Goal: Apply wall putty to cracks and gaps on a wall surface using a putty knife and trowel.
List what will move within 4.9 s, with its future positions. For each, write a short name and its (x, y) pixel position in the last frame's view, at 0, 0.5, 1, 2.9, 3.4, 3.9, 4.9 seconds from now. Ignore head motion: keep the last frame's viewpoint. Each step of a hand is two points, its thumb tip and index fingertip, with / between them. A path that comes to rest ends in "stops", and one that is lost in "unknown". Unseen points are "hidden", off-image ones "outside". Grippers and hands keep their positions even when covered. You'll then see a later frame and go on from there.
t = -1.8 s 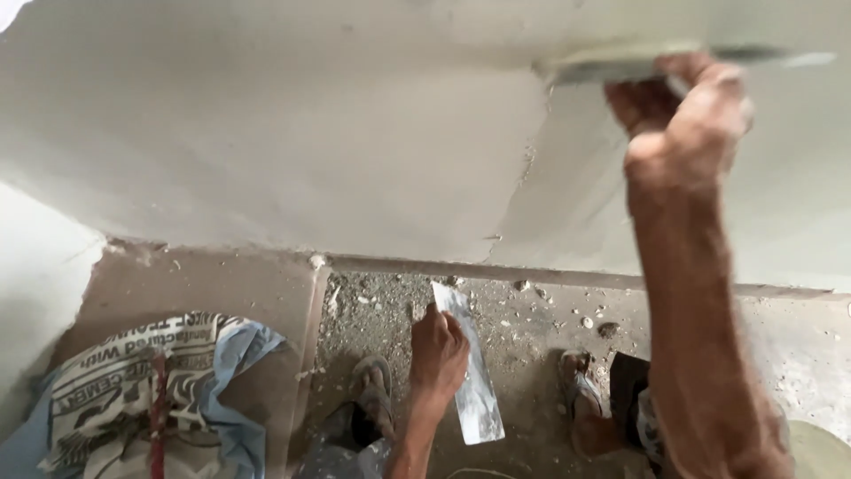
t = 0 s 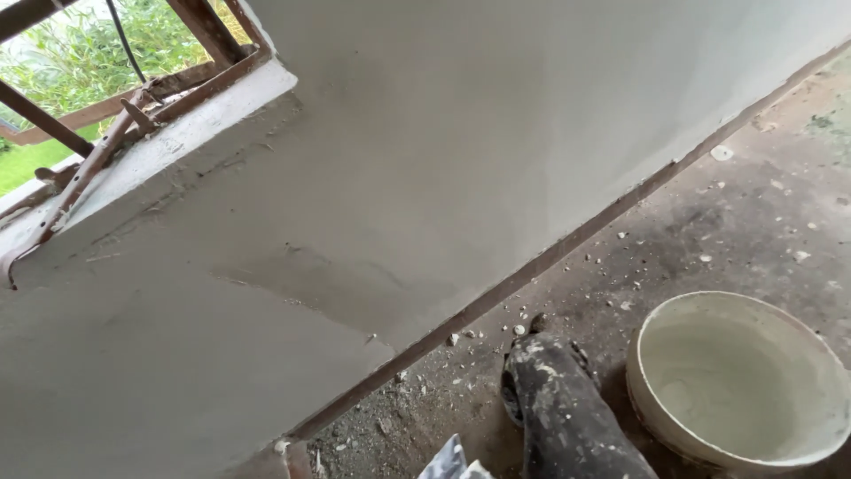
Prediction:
rectangular steel putty blade: hidden hidden hidden hidden hidden (585, 388) (546, 444)
rectangular steel putty blade: hidden hidden (753, 464) (686, 342) (684, 373) (768, 370) (701, 434)

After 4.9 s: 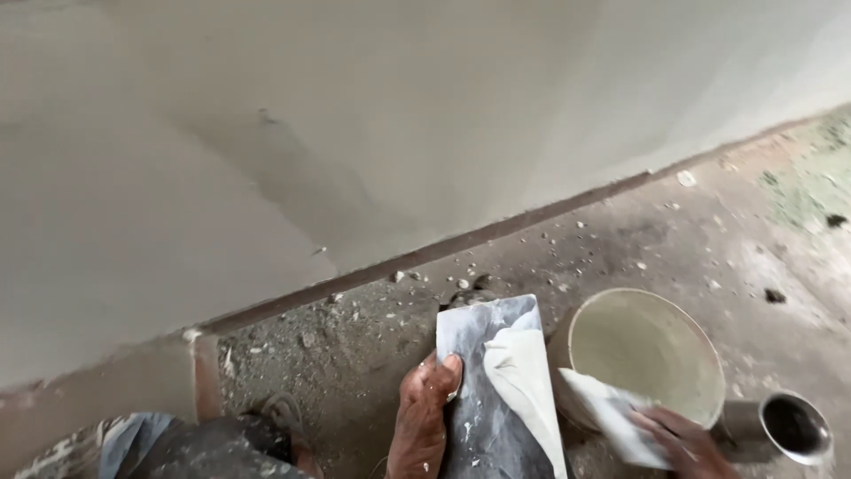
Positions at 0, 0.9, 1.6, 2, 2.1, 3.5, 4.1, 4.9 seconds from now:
rectangular steel putty blade: (499, 392) (426, 407) (388, 363) (324, 341) (311, 336) hidden (317, 346) (325, 359)
rectangular steel putty blade: (616, 418) (590, 312) (429, 360) (426, 338) (424, 325) (377, 228) (354, 211) (282, 156)
left hand: (452, 360)/(475, 349) (383, 362)/(393, 361) (348, 316)/(360, 315) (280, 319)/(284, 315) (264, 326)/(260, 313) unknown
right hand: (646, 435)/(635, 412) (609, 302)/(616, 264) (425, 341)/(420, 335) (429, 329)/(421, 308) (433, 316)/(427, 301) (369, 238)/(372, 238) (345, 221)/(349, 223) (270, 152)/(276, 153)

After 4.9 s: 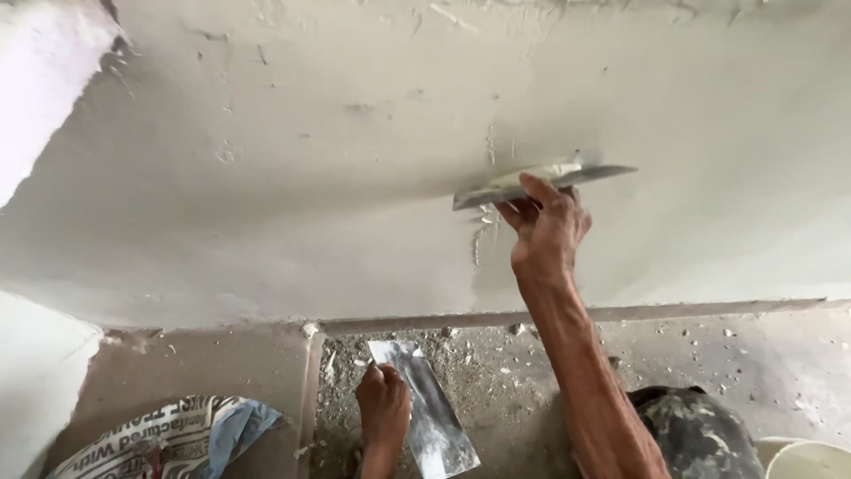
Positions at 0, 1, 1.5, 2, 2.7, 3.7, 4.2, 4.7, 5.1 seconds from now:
rectangular steel putty blade: (427, 410) (410, 410) (396, 403) (382, 396) (428, 396) (449, 408) (448, 407) (437, 412) (459, 392)
rectangular steel putty blade: (539, 185) (587, 345) (544, 437) (550, 440) (527, 290) (552, 223) (552, 146) (663, 215) (564, 419)
left hand: (388, 377)/(386, 384) (370, 363)/(373, 389) unknown
right hand: (528, 177)/(529, 180) (606, 350)/(586, 334) (587, 476)/(563, 435) (588, 461)/(561, 419) (522, 290)/(512, 302) (538, 231)/(536, 226) (573, 146)/(562, 132) (704, 236)/(679, 208) (595, 407)/(594, 410)

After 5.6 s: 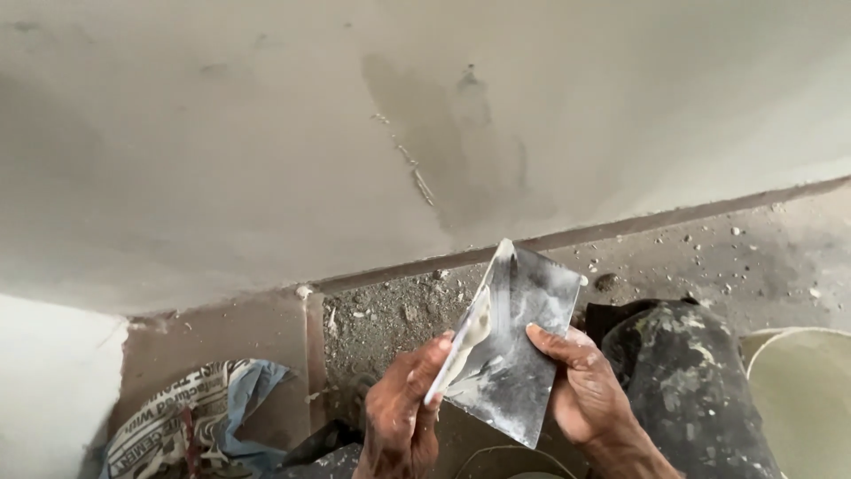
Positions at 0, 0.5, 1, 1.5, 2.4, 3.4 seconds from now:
rectangular steel putty blade: (467, 326) (454, 354) (356, 333) (369, 329) (374, 347) (379, 373)
rectangular steel putty blade: (515, 346) (537, 317) (488, 296) (467, 249) (444, 213) (370, 105)
left hand: (432, 383)/(446, 341) (427, 369)/(429, 344) (325, 325)/(330, 331) (340, 325)/(344, 321) (347, 333)/(344, 339) (352, 348)/(352, 349)
right hand: (537, 329)/(517, 322) (578, 315)/(564, 315) (496, 297)/(488, 298) (470, 253)/(463, 254) (442, 217)/(446, 219) (369, 95)/(364, 92)

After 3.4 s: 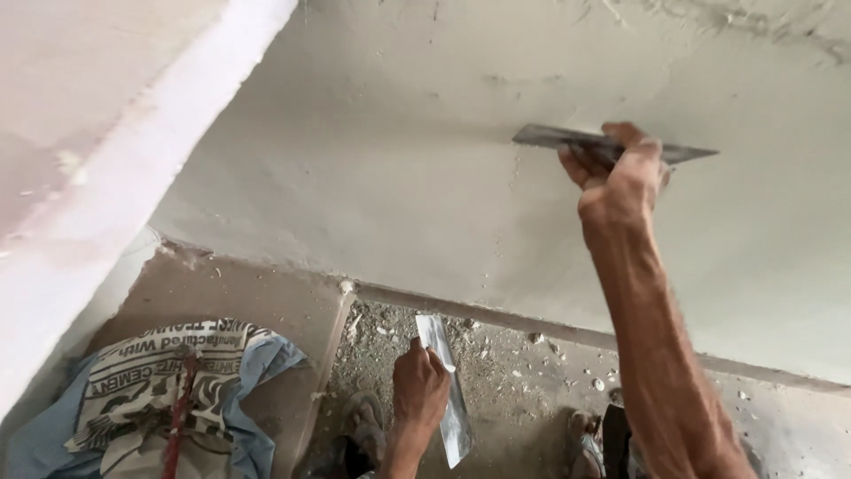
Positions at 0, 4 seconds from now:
rectangular steel putty blade: (448, 390) (536, 465)
rectangular steel putty blade: (612, 144) (679, 450)
left hand: (429, 355)/(426, 355) outside/(511, 470)
right hand: (622, 135)/(609, 130) (711, 468)/(668, 442)

